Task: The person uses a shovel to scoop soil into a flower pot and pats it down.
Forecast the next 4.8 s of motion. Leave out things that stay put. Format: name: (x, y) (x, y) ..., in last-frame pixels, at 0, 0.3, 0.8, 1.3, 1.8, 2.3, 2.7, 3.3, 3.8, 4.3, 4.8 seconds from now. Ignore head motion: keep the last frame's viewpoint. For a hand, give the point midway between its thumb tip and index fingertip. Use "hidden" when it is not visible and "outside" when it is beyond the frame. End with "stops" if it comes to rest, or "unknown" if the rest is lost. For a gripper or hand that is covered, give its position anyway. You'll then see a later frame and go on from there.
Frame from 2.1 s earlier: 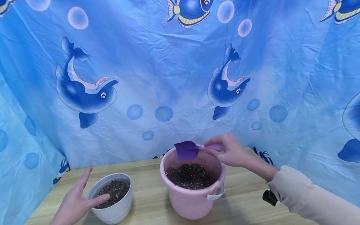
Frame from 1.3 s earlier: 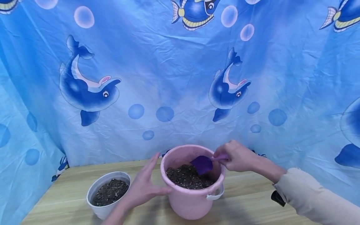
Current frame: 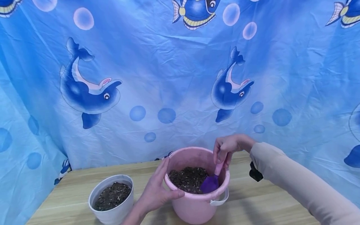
small purple shovel with pink handle: (214, 177) (211, 179) (198, 176) (197, 175) (196, 173) (199, 171) (199, 168) (199, 166) (198, 166) (195, 162) (180, 158)
right hand: (216, 166) (212, 169) (202, 168) (201, 169) (202, 168) (208, 168) (209, 166) (209, 165) (209, 165) (205, 161) (190, 156)

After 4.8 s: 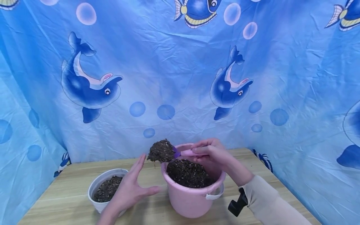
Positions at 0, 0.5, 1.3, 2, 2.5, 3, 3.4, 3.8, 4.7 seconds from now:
small purple shovel with pink handle: (178, 154) (164, 152) (140, 157) (128, 169) (127, 173) (127, 170) (125, 167) (129, 162) (154, 146)
right hand: (188, 152) (173, 151) (147, 154) (130, 167) (127, 174) (131, 173) (129, 173) (131, 168) (158, 152)

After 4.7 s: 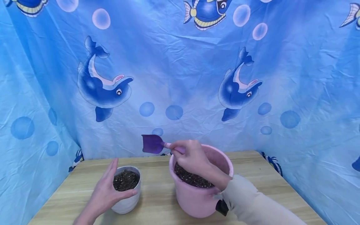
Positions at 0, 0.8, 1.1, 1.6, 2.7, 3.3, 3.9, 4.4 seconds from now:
small purple shovel with pink handle: (162, 145) (194, 144) (210, 150) (213, 160) (199, 167) (200, 171) (200, 169) (201, 166)
left hand: (122, 173) (151, 169) (164, 169) (179, 166) (180, 167) unknown
right hand: (166, 151) (201, 153) (218, 158) (220, 164) (209, 168) (205, 165) (206, 163) (208, 162)

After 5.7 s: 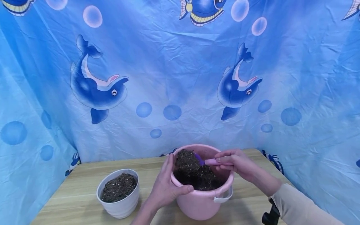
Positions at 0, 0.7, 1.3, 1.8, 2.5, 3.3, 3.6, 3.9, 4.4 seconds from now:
small purple shovel with pink handle: (203, 162) (203, 162) (203, 161) (201, 158) (188, 156) (169, 158) (160, 159) (153, 160) (144, 164)
left hand: (178, 170) (178, 168) (176, 168) (172, 167) (160, 167) (141, 168) (129, 168) (121, 170) (109, 180)
right hand: (213, 162) (213, 161) (212, 161) (211, 158) (198, 154) (176, 155) (170, 155) (162, 156) (152, 160)

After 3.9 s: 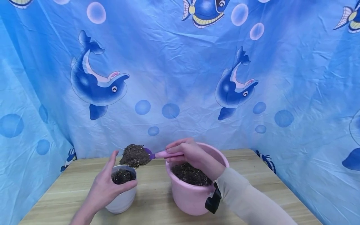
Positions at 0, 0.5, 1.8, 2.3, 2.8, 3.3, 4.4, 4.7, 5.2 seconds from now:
small purple shovel with pink handle: (153, 156) (144, 160) (138, 168) (138, 171) (138, 172) (137, 173) (142, 169) (149, 168) (171, 163)
left hand: (121, 165) (109, 175) (108, 182) (109, 182) (109, 182) (109, 183) (109, 182) (109, 183) (113, 180)
right hand: (162, 152) (152, 156) (141, 166) (140, 167) (141, 167) (137, 167) (146, 161) (153, 159) (177, 152)

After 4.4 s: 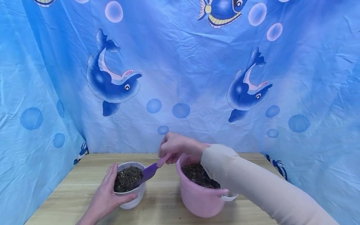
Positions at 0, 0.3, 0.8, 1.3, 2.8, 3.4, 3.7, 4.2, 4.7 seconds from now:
small purple shovel with pink handle: (154, 168) (161, 167) (183, 164) (203, 158) (234, 169) (223, 165) (218, 165) (211, 166) (208, 169)
left hand: (121, 179) (121, 179) (125, 177) (149, 171) (187, 168) stops
right hand: (158, 160) (166, 158) (190, 153) (213, 150) (237, 163) (228, 160) (224, 161) (215, 161) (217, 165)

